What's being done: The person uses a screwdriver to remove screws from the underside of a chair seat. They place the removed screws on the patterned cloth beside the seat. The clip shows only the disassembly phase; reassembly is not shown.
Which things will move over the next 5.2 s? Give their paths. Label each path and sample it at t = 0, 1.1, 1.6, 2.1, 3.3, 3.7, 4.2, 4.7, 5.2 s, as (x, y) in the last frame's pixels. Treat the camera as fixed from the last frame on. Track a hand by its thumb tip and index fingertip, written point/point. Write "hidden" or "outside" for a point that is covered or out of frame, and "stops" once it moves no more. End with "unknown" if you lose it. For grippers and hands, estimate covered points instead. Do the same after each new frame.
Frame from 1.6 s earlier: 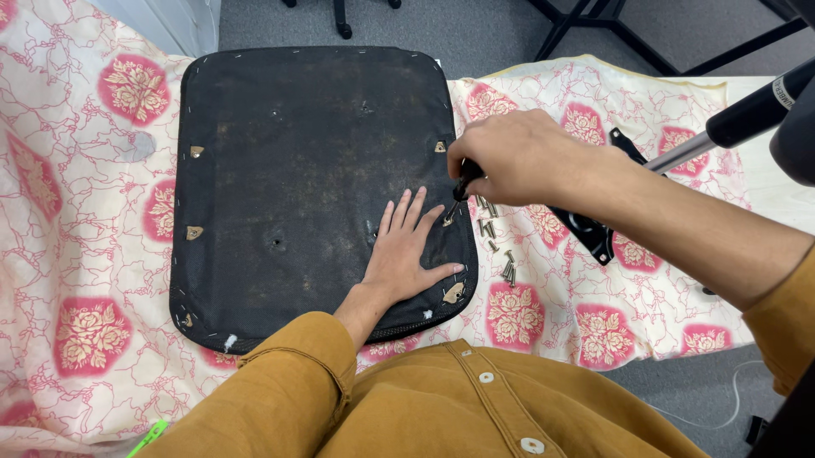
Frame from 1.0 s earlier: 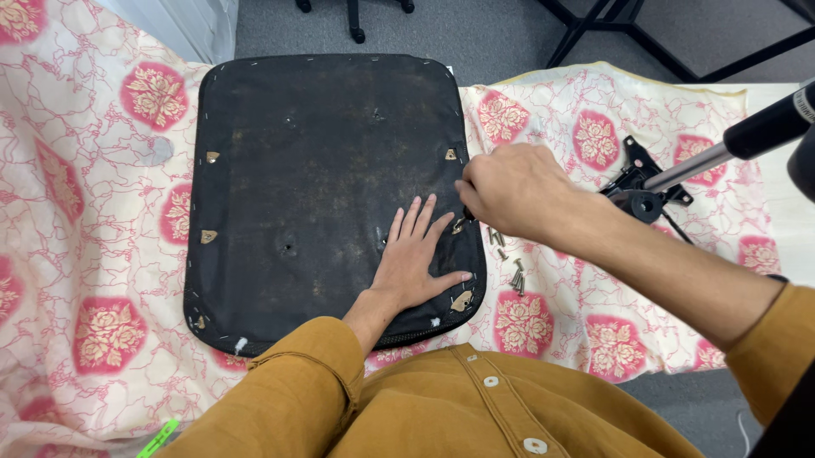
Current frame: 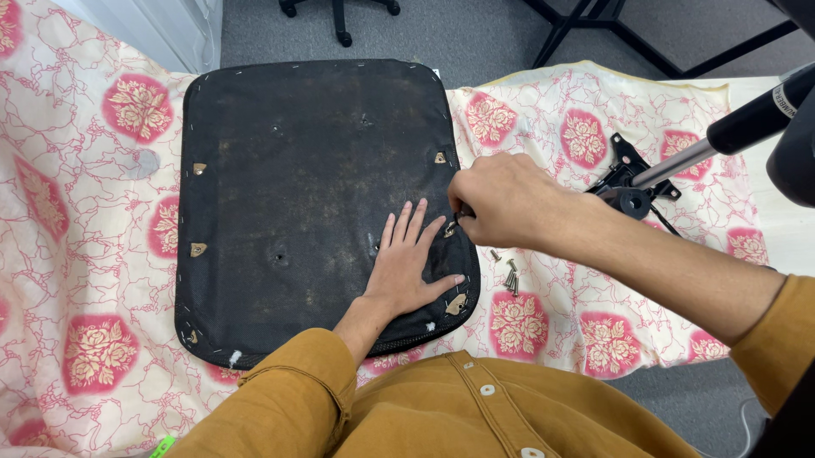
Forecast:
black-handled screwdriver: (462, 211) (460, 204) (459, 208) (472, 202) (422, 219) (417, 221) (424, 226) (423, 223) (406, 199)
metal screw: hidden hidden hidden hidden hidden hidden (483, 234) (478, 223) (466, 181)
left hand: (462, 281)/(439, 215) (459, 279)/(445, 224) (461, 276)/(447, 221) (463, 292)/(429, 210) (435, 228)/(436, 236) (437, 230)/(430, 249) (441, 232)/(433, 250) (439, 229)/(433, 247) (429, 198)/(413, 223)
right hand: (473, 218)/(469, 213) (470, 203)/(461, 204) (456, 196)/(479, 192) (492, 201)/(477, 198) (491, 184)/(482, 190) (488, 227)/(483, 222) (487, 226)/(479, 223) (481, 214)/(484, 222) (475, 186)/(471, 187)

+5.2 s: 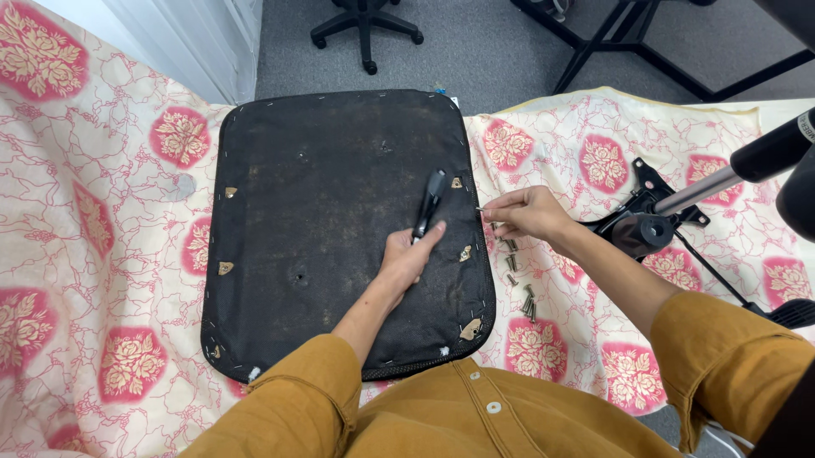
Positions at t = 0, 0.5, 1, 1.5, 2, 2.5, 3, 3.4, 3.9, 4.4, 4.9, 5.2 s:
black-handled screwdriver: (422, 226) (407, 201) (412, 205) stops
metal screw: (481, 209) (463, 183) (462, 179) (458, 180) (459, 180) (457, 179) (456, 178) (456, 178) (457, 178) (458, 179) hidden hidden
left hand: (444, 225)/(428, 249) (428, 195)/(415, 221) (435, 203)/(418, 226) (436, 207)/(425, 229) stops
right hand: (490, 214)/(487, 214) (471, 184)/(470, 182) (468, 178)/(467, 174) (461, 182)/(462, 177) (447, 172)/(472, 175) (461, 179)/(457, 178) (451, 182)/(463, 180) (458, 183)/(466, 180) (458, 180)/(467, 181) (465, 177)/(458, 173) (451, 175)/(473, 184) (447, 176)/(479, 180)

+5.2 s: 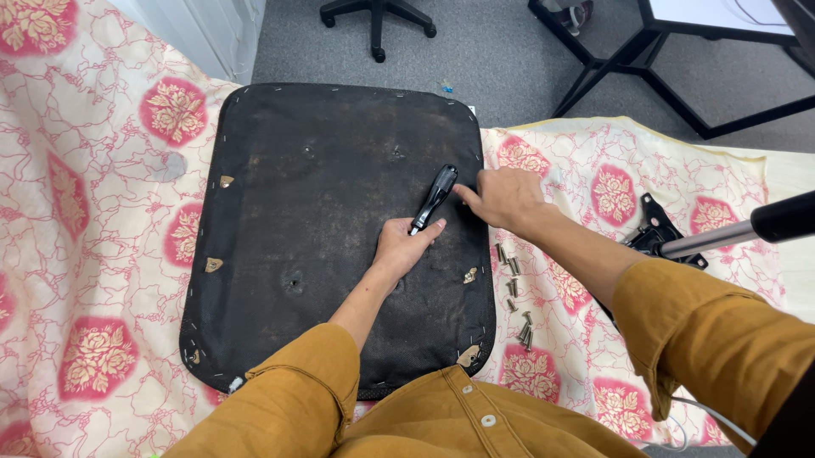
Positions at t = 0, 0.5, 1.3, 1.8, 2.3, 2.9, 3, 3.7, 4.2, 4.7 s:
black-handled screwdriver: (419, 221) (419, 221) (419, 222) (418, 221) (417, 220) (418, 219) (418, 219) (415, 221) (415, 223) (462, 202)
left hand: (443, 225)/(431, 245) (443, 224)/(431, 245) (444, 224)/(430, 245) (442, 223)/(428, 245) (440, 223)/(428, 243) (440, 220)/(430, 242) (440, 221)/(430, 242) (437, 223)/(427, 244) (438, 224)/(427, 246) (484, 206)/(482, 208)
right hand: (458, 192)/(491, 200) (464, 192)/(485, 200) (459, 187)/(488, 198) (463, 192)/(486, 195) (465, 200)/(476, 195) (461, 196)/(473, 183) (465, 198)/(466, 190) (468, 198)/(463, 191) (460, 162)/(461, 163) (469, 133)/(475, 115)

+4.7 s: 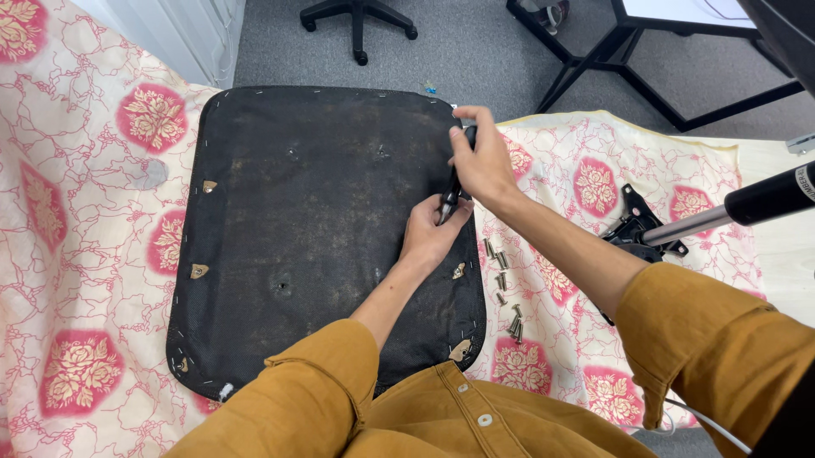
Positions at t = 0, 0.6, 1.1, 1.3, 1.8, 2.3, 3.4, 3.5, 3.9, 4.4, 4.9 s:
black-handled screwdriver: (450, 201) (489, 148) (482, 148) (480, 149) (477, 152) (480, 162) (473, 161) (474, 161) (468, 153) (468, 159) (473, 162)
left hand: (471, 204)/(469, 206) (464, 221)/(447, 189) stops
right hand: (454, 133)/(459, 115) (509, 83)/(526, 50) (496, 86)/(509, 53) (494, 90)/(506, 58) (487, 121)/(478, 111) (472, 116)/(502, 136) (457, 129)/(489, 144) (457, 125)/(493, 150) (453, 125)/(447, 120) (466, 126)/(461, 109) (459, 105)/(489, 135)

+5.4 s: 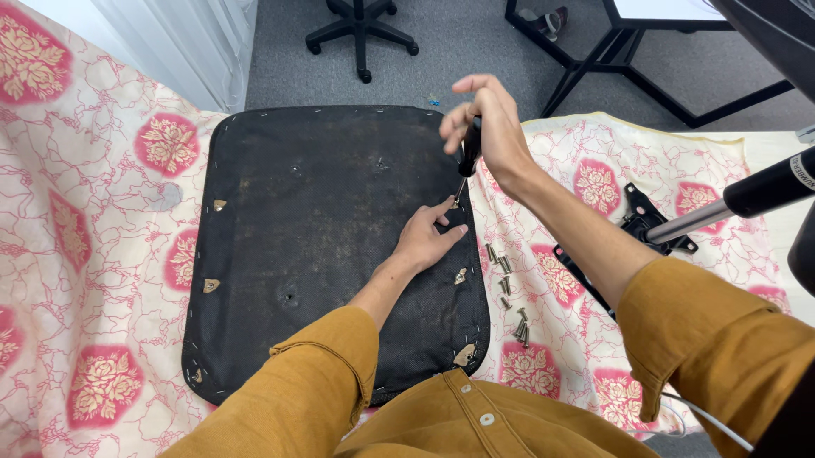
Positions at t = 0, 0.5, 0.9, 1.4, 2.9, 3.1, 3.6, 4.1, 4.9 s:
black-handled screwdriver: (467, 163) (475, 159) (468, 168) (470, 167) (471, 159) (473, 159) (476, 165) (479, 157) (483, 154)
metal screw: (456, 201) (465, 203) (479, 204) (476, 205) (464, 199) (462, 198) stops
left hand: (465, 230)/(451, 196) (472, 238)/(454, 210) (460, 286)/(454, 236) (464, 299)/(452, 236) (471, 330)/(446, 231) (471, 330)/(447, 231) (469, 326)/(445, 229) (474, 327)/(446, 229) (471, 339)/(442, 229)
right hand: (480, 104)/(459, 92) (488, 104)/(471, 105) (443, 125)/(431, 123) (447, 130)/(461, 131) (475, 129)/(475, 108) (465, 124)/(474, 122) (476, 147)/(506, 140) (469, 122)/(486, 120) (500, 92)/(478, 83)

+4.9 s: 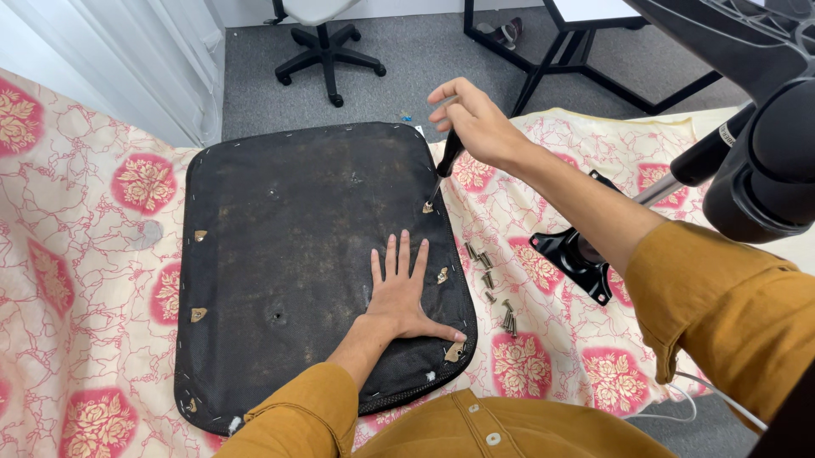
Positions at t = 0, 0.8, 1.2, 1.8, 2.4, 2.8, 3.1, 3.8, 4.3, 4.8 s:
black-handled screwdriver: (446, 165) (451, 160) (432, 167) (435, 169) (445, 170) (431, 174) (433, 172) stops
left hand: (459, 345)/(419, 241) (461, 346)/(420, 241) (461, 345)/(420, 241) (461, 349)/(421, 242) (461, 350)/(423, 243) (463, 346)/(422, 241) (459, 290)/(418, 227) (466, 269)/(427, 209) stops
right hand: (452, 106)/(432, 100) (447, 109)/(470, 94) (414, 121)/(436, 125) (425, 138)/(438, 139) (425, 131)/(465, 153) (433, 151)/(431, 152) (440, 155)/(429, 161) (455, 157)/(432, 158) (418, 144)/(456, 172) (458, 163)/(439, 153)

